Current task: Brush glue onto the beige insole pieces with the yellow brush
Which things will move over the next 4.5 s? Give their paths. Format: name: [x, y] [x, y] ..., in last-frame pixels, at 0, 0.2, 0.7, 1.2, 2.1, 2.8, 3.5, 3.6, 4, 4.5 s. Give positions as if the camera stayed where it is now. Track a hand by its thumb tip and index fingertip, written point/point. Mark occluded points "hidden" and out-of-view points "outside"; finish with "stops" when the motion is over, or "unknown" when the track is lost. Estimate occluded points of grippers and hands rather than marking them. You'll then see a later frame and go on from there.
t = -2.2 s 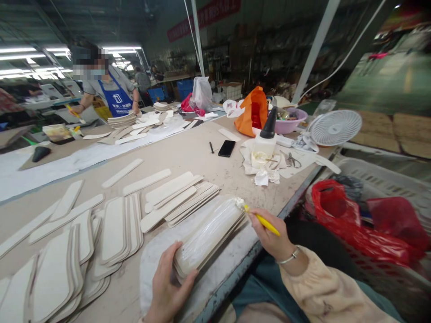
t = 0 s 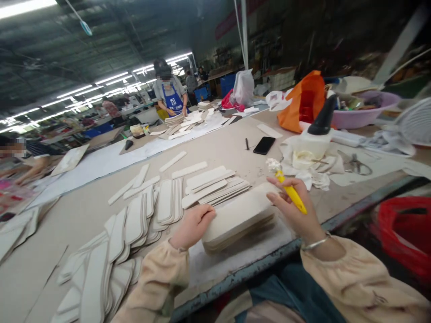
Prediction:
yellow glue brush: [289, 189] [278, 193] [274, 193] [272, 194] [272, 196] [273, 196] [284, 200] [285, 200] [294, 199] [315, 194]
white insole piece: [241, 212] [237, 215] [238, 216] [237, 217] [236, 222] [235, 222] [233, 223] [233, 222] [237, 221] [261, 221]
left hand: [214, 212]/[214, 219] [212, 212]/[215, 217] [194, 234]/[197, 230] [198, 245]/[207, 236] [201, 244]/[208, 236] [211, 245]/[210, 236] [209, 242]/[211, 236] [209, 241]/[211, 236] [213, 228]/[211, 216] [270, 232]/[266, 216]
right hand: [270, 195]/[281, 187] [260, 197]/[271, 190] [259, 199]/[268, 191] [257, 200]/[265, 192] [264, 202]/[265, 194] [266, 203]/[266, 196] [269, 207]/[277, 196] [270, 207]/[279, 196] [274, 204]/[286, 197] [293, 195]/[312, 191]

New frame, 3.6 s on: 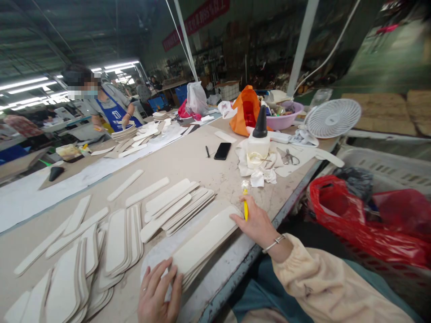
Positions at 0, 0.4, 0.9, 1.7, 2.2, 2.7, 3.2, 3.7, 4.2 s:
yellow glue brush: [245, 204] [251, 203] [264, 196] [284, 193] [283, 192] [283, 194] [281, 193] [278, 196] [279, 197]
beige insole piece: hidden hidden [233, 237] [271, 254] [272, 256] [272, 257] [271, 252] [269, 253] [268, 255]
white insole piece: [203, 240] [208, 240] [234, 236] [270, 252] [273, 254] [272, 255] [271, 250] [269, 252] [268, 253]
left hand: [178, 277]/[178, 270] [177, 261]/[174, 247] [235, 246]/[230, 227] [266, 253]/[263, 247] [271, 264]/[269, 260] [271, 263]/[269, 258] [270, 271]/[275, 266] [279, 298]/[276, 279] [270, 285]/[268, 273]
right hand: [234, 215]/[240, 202] [235, 212]/[244, 203] [247, 202]/[261, 194] [267, 197]/[280, 191] [266, 195]/[279, 188] [265, 196]/[279, 190] [265, 194]/[278, 189] [263, 196]/[275, 189] [262, 197]/[275, 191]

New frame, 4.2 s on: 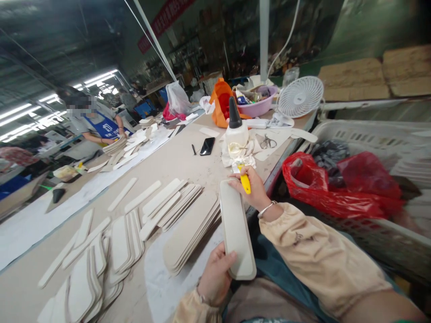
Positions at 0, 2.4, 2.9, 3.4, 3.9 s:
yellow glue brush: [244, 180] hidden [240, 182] [235, 184] [227, 186]

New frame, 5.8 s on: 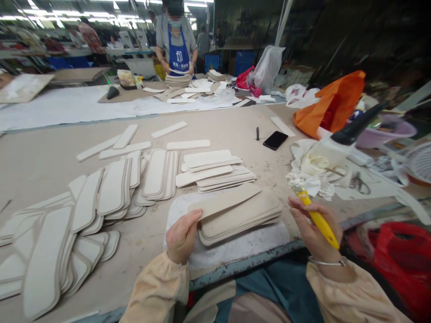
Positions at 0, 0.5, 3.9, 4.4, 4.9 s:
yellow glue brush: [315, 219] [326, 237] [342, 162] [342, 159] [301, 181]
beige insole piece: [225, 200] [221, 193] [241, 211] stops
left hand: [195, 222]/[200, 215] [177, 203]/[180, 204] unknown

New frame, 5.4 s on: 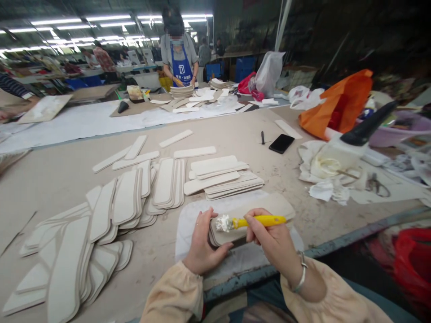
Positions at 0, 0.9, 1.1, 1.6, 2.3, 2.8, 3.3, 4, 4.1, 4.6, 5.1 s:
yellow glue brush: [252, 222] [321, 203] [306, 213] [263, 226] [324, 209] [297, 226] [262, 227] [311, 210] [319, 209] [343, 211] [374, 214]
left hand: [228, 242]/[212, 210] [226, 239]/[215, 211] [228, 242]/[216, 212] [227, 242]/[215, 211] [226, 240]/[217, 212] [226, 242]/[216, 212] [227, 241]/[216, 211] [225, 239]/[216, 212] [225, 239]/[216, 212] [221, 244]/[216, 217] [199, 190]/[197, 186]
right hand: [248, 217]/[246, 223] [319, 197]/[315, 213] [301, 207]/[297, 212] [262, 220]/[262, 236] [323, 204]/[319, 220] [293, 220]/[288, 223] [260, 223]/[257, 228] [309, 205]/[303, 224] [318, 203]/[310, 220] [339, 205]/[328, 210] [382, 209]/[368, 208]

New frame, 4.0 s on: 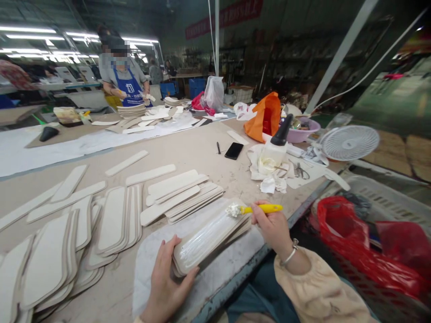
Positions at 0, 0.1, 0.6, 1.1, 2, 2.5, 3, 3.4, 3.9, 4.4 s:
yellow glue brush: [256, 209] [262, 206] [277, 203] [295, 200] hidden hidden [290, 199] [266, 185] [250, 191] [247, 199]
white insole piece: [112, 218] [112, 218] [112, 218] [112, 218] hidden hidden hidden [178, 213] [213, 220] [212, 228]
left hand: [191, 264]/[176, 238] [191, 264]/[175, 239] [186, 274]/[175, 245] [158, 218]/[156, 213] unknown
right hand: [253, 205]/[254, 223] [259, 202]/[258, 217] [273, 199]/[269, 204] [297, 194]/[291, 196] unknown

